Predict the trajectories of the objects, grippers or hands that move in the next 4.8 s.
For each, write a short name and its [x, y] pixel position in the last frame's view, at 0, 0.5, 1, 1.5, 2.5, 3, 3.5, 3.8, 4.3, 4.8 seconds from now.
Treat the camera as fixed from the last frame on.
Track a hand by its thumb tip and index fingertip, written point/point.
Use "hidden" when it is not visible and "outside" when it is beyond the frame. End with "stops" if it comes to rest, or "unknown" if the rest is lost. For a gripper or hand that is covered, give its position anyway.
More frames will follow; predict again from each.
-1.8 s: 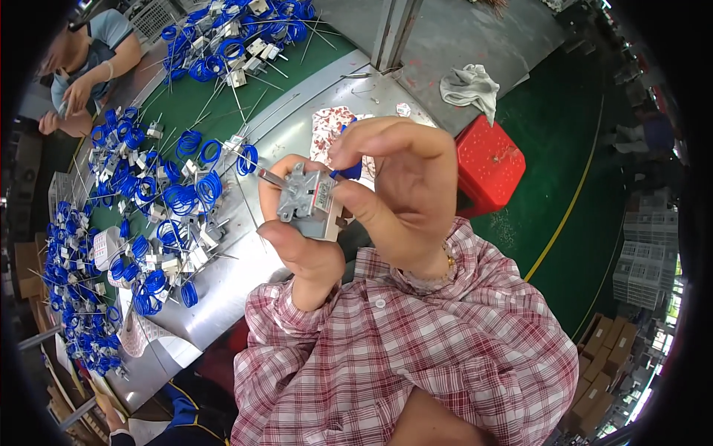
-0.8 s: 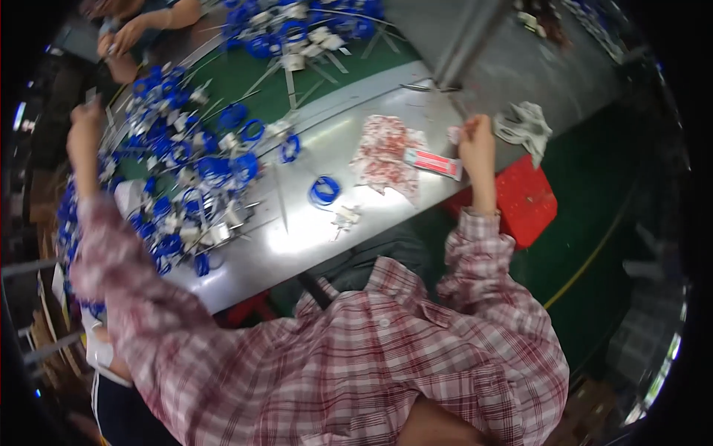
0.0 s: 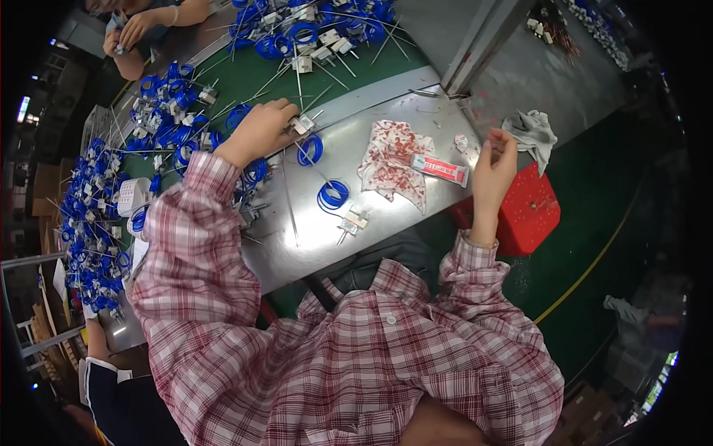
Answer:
thermostat with blue coiled tube: [302, 124] [331, 123] [453, 143] [377, 254] [361, 232] [406, 218] [69, 108] hidden hidden hidden
left hand: [289, 134]/[294, 116] [283, 105]/[285, 80] [386, 277]/[394, 262] [352, 245]/[354, 180] [346, 248]/[348, 180] [374, 211]/[370, 166] [105, 79]/[99, 74] [99, 110]/[96, 101] [137, 67]/[137, 58] [359, 296]/[372, 282]
right hand: [483, 140]/[490, 129] [322, 89]/[330, 67] [470, 139]/[460, 114] [388, 213]/[431, 186] [383, 221]/[417, 206] [399, 218]/[433, 228] [461, 134]/[473, 133] [470, 137]/[474, 133] [385, 268]/[387, 258] [397, 259]/[393, 252]

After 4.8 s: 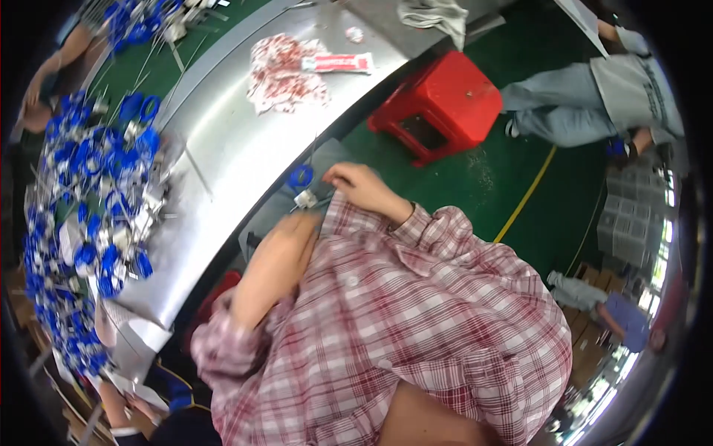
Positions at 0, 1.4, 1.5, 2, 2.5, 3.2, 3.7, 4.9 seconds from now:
thermostat with blue coiled tube: [305, 200] [342, 87] [322, 81] [246, 104] [210, 112] [197, 104] [193, 112] [170, 154]
left hand: [300, 230]/[307, 209] [352, 117]/[303, 61] [324, 105]/[281, 63] [237, 127]/[235, 83] [229, 126]/[208, 97] unknown
right hand: [335, 182]/[329, 177] [366, 90]/[358, 48] [346, 91]/[338, 52] [272, 94]/[260, 69] [247, 87]/[239, 68] [219, 70]/[213, 52] [225, 71]/[219, 53] [181, 140]/[188, 114]

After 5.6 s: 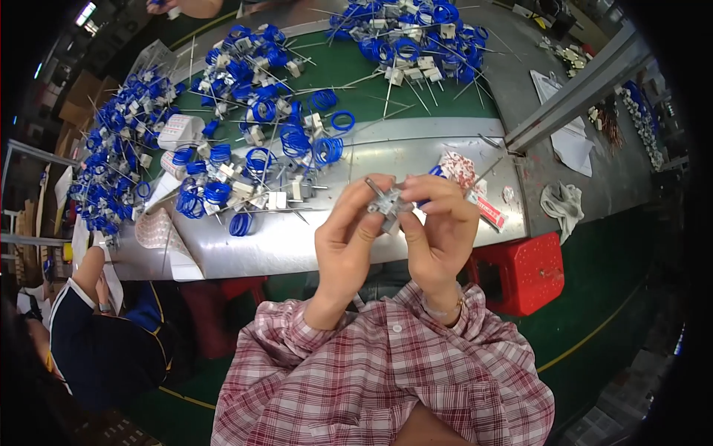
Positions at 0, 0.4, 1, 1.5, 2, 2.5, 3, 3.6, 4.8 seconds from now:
thermostat with blue coiled tube: [390, 205] [383, 203] [209, 10] hidden hidden hidden hidden hidden hidden
thermostat with blue coiled tube: hidden hidden hidden hidden [271, 194] [223, 173] [192, 150] [241, 198] [269, 236]
left hand: [378, 215]/[380, 185] [374, 211]/[374, 179] [213, 20]/[209, 8] [219, 87]/[219, 70] [290, 214]/[292, 192] [218, 180]/[214, 155] [178, 159]/[179, 134] [201, 219]/[221, 176] [215, 264]/[242, 204]
right hand: [398, 215]/[427, 209] [398, 214]/[435, 226] [518, 190]/[528, 189] [515, 198]/[519, 191] [520, 187]/[521, 182] [518, 184]/[521, 182] [478, 161]/[479, 148] [306, 208]/[292, 192] [294, 222]/[292, 211]

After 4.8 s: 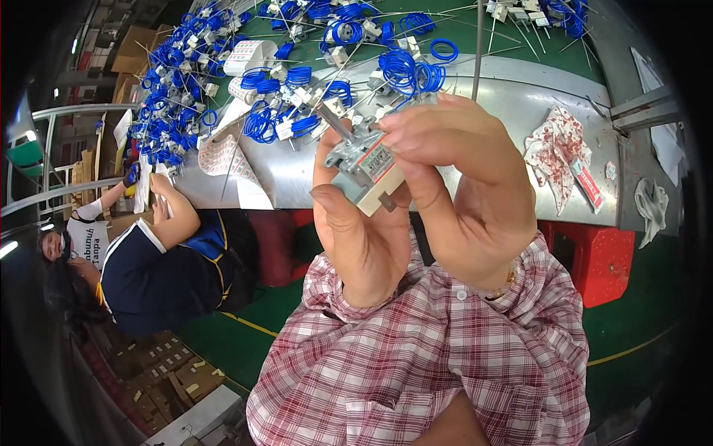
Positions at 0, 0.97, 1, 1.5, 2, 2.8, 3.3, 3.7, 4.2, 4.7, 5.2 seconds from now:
thermostat with blue coiled tube: [368, 169] [379, 162] [379, 162] [382, 158] [383, 156] [387, 160] [388, 160] [389, 161] [383, 146] [398, 155] [387, 146]
left hand: [290, 201]/[331, 127] [302, 194]/[337, 121] [301, 195]/[336, 121] [302, 192]/[338, 121] [313, 186]/[340, 125] [315, 193]/[341, 120] [330, 196]/[337, 125] [335, 192]/[338, 127] [338, 175]/[343, 120] [336, 193]/[345, 120] [351, 174]/[354, 115]
right hand: [405, 155]/[410, 141] [422, 149]/[429, 134] [422, 149]/[430, 134] [421, 148]/[429, 135] [419, 148]/[428, 133] [419, 148]/[441, 123] [424, 147]/[443, 133] [424, 144]/[453, 173] [415, 154]/[445, 186] [436, 147]/[466, 174] [416, 160]/[454, 190]

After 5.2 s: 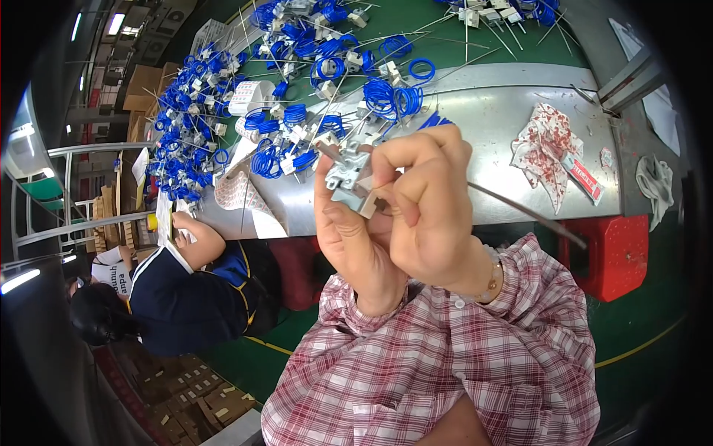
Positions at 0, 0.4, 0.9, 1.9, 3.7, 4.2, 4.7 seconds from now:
thermostat with blue coiled tube: [353, 178] [253, 35] hidden hidden hidden hidden hidden
thermostat with blue coiled tube: [287, 165] hidden hidden [289, 162] [384, 263] [384, 262] [389, 266]
left hand: [325, 205]/[331, 152] [246, 34]/[238, 29] [253, 17]/[242, 12] [305, 165]/[279, 156] [309, 240]/[346, 227] [314, 253]/[351, 235] [319, 268]/[357, 241]
right hand: [378, 186]/[404, 210] [594, 178]/[597, 204] [605, 155]/[610, 159] [615, 155]/[616, 148] [420, 250]/[426, 237] [414, 253]/[416, 252] [415, 248]/[425, 245]

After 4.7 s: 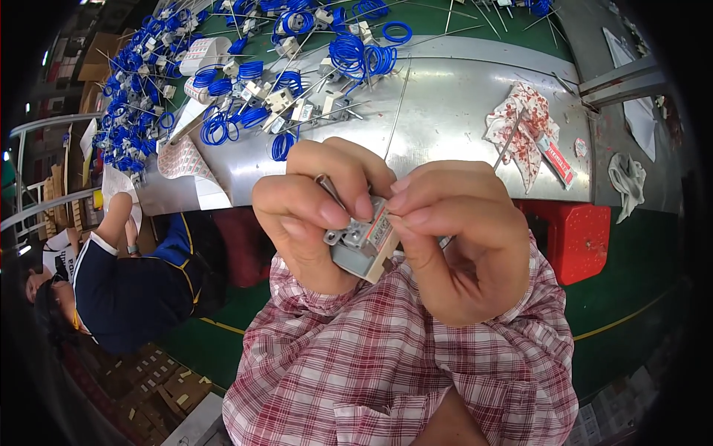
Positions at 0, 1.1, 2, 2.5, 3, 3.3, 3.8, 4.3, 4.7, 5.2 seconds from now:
thermostat with blue coiled tube: [365, 240] [369, 234] [365, 230] [353, 221] [357, 223] [361, 220] [354, 215] [357, 197] [351, 187] [391, 120]
left hand: [275, 245]/[325, 207] [287, 231]/[330, 203] [283, 226]/[324, 200] [266, 206]/[308, 186] [274, 213]/[313, 190] [285, 211]/[320, 190] [273, 196]/[313, 181] [271, 180]/[311, 164] [261, 175]/[305, 152] [400, 143]/[381, 84]
right hand: [396, 217]/[419, 212] [409, 206]/[433, 240] [398, 191]/[423, 222] [387, 194]/[431, 223] [386, 188]/[422, 221] [394, 187]/[415, 219] [389, 206]/[418, 238] [392, 181]/[434, 215] [387, 167]/[420, 193] [425, 109]/[442, 129]

